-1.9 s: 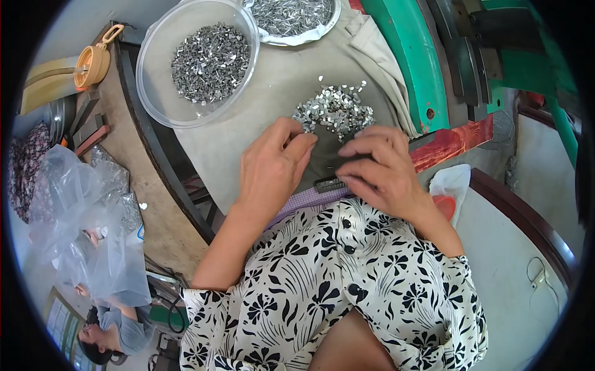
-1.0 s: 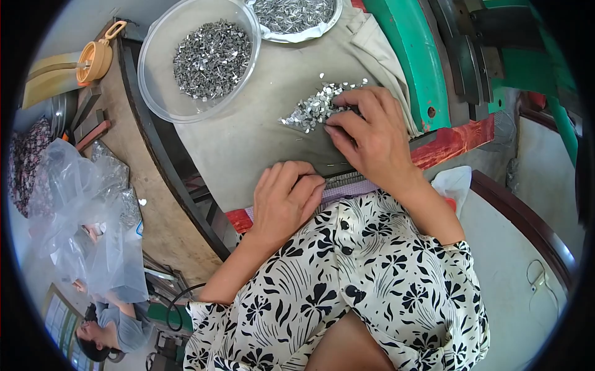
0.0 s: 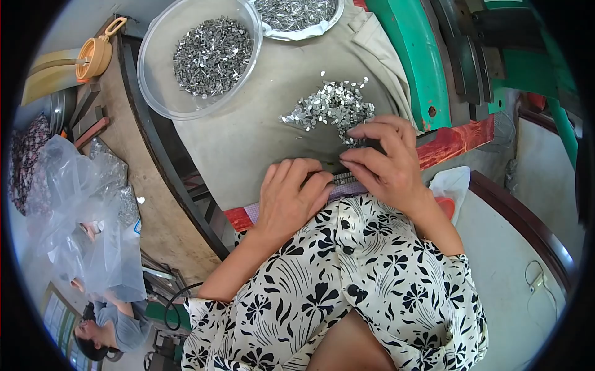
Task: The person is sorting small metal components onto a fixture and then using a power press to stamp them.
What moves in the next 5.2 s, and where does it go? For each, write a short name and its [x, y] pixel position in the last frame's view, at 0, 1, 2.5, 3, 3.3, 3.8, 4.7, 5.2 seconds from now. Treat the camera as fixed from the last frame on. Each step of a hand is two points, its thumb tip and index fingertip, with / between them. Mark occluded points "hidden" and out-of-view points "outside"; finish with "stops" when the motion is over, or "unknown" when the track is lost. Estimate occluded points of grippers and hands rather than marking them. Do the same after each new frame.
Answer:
left hand: [327, 189]/[325, 178] [315, 199]/[311, 183] [305, 139]/[300, 137] [288, 144]/[286, 137] [281, 150]/[278, 146] [288, 157]/[283, 152] [277, 168]/[278, 157] [287, 167]/[290, 156]
right hand: [351, 162]/[351, 154] [354, 168]/[356, 161] [328, 40]/[333, 32] [337, 142]/[334, 132] [322, 134]/[324, 127] [356, 189]/[356, 183] [331, 149]/[327, 140] [345, 150]/[342, 143]

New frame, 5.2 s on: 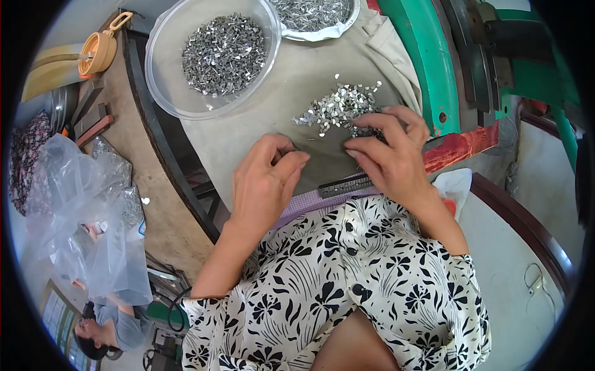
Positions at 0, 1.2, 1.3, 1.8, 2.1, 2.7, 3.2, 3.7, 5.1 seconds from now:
left hand: [296, 169]/[300, 158] [325, 198]/[323, 191] [327, 199]/[324, 190] [342, 194]/[343, 185] [342, 196]/[341, 183] [336, 198]/[336, 183] [319, 144]/[318, 135] [319, 161]/[316, 153] [313, 161]/[318, 149]
right hand: [355, 153]/[353, 146] [360, 192]/[360, 185] [361, 190]/[360, 182] [365, 154]/[365, 147] [355, 154]/[355, 147] [372, 166]/[374, 158] [365, 165]/[367, 159] [359, 156]/[358, 149] [373, 176]/[375, 171]

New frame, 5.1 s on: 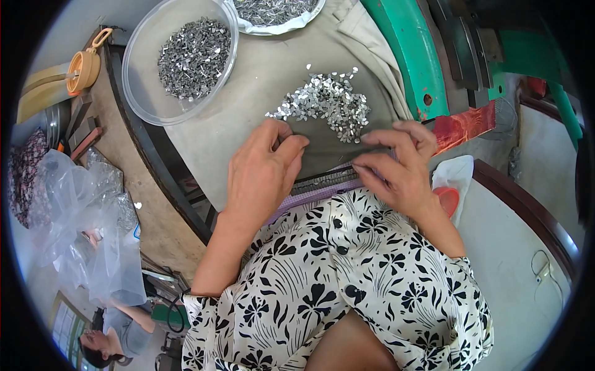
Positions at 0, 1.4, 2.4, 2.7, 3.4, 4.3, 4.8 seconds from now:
dark slotted metal fixture bar: [324, 180] [324, 180] [334, 178] [339, 176] stops
left hand: [296, 155]/[300, 143] [298, 149]/[292, 142] [325, 186]/[323, 179] [331, 185]/[330, 177] [331, 184]/[332, 174] [331, 188]/[330, 176] [327, 188]/[325, 177]
right hand: [360, 167]/[360, 162] [347, 158]/[348, 151] [328, 46]/[325, 33] [364, 158]/[365, 150] [368, 161]/[370, 151] [366, 153]/[367, 145] [359, 171]/[359, 162]

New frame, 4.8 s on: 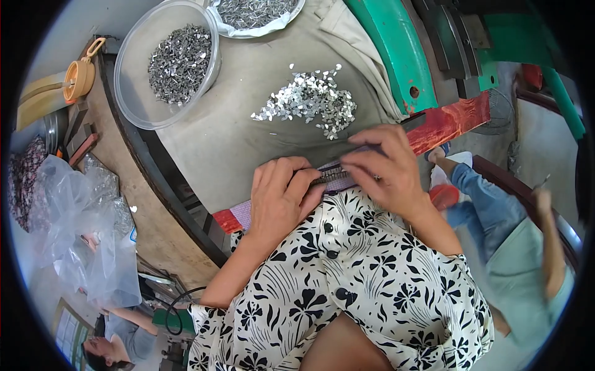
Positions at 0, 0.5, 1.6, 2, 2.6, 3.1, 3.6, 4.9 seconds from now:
left hand: [318, 187]/[314, 176] [322, 185]/[320, 175] [332, 185]/[332, 173] [331, 184]/[330, 172] [311, 189]/[307, 175] [312, 186]/[313, 179] [312, 187]/[313, 181] [306, 192]/[302, 180]
right hand: [349, 169]/[348, 159] [342, 144]/[342, 137] [345, 144]/[348, 137] [349, 177]/[348, 171] [346, 182]/[344, 174] [349, 179]/[348, 170] [349, 179]/[347, 172] [292, 27]/[291, 14]

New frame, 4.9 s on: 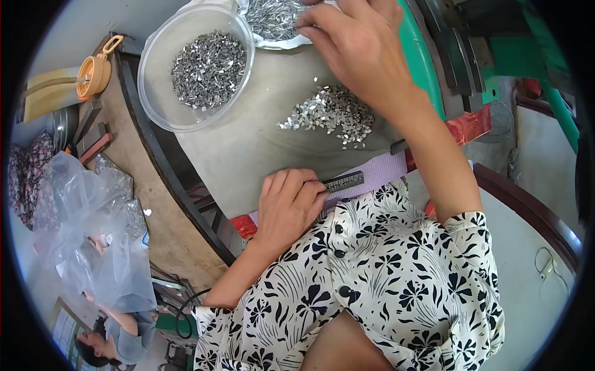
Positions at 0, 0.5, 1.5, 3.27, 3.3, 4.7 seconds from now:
dark slotted metal fixture bar: [337, 184] [333, 187] [317, 170] [318, 176] [318, 176] [327, 173]
left hand: [322, 199]/[319, 187] [302, 208]/[300, 192] [297, 190]/[292, 175] [299, 196]/[290, 176] [299, 196]/[290, 176] [312, 194]/[311, 173]
right hand: [320, 43]/[321, 31] [367, 191]/[364, 173] [347, 178]/[339, 159] [336, 149]/[336, 141] [336, 148]/[335, 140] [358, 161]/[355, 152]

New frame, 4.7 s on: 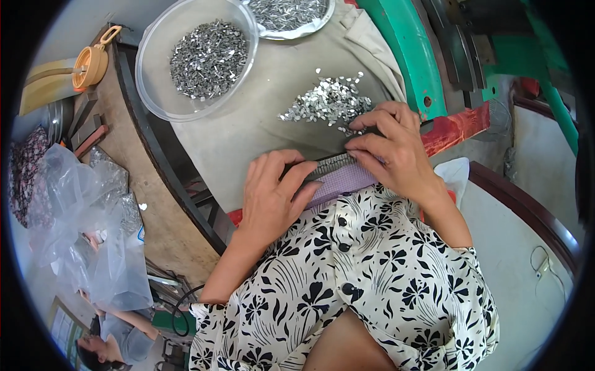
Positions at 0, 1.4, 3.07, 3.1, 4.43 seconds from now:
dark slotted metal fixture bar: [327, 166] [310, 160] [322, 171] stops
thin flat dark metal strip: [427, 128] [427, 128] [427, 128] [427, 128] [376, 88]
left hand: [312, 187]/[310, 166] [285, 180]/[279, 160] [290, 190]/[288, 178] stops
right hand: [358, 154]/[356, 145] [335, 161]/[336, 158] [358, 175]/[355, 153] [358, 174]/[356, 153] [373, 108]/[374, 93]

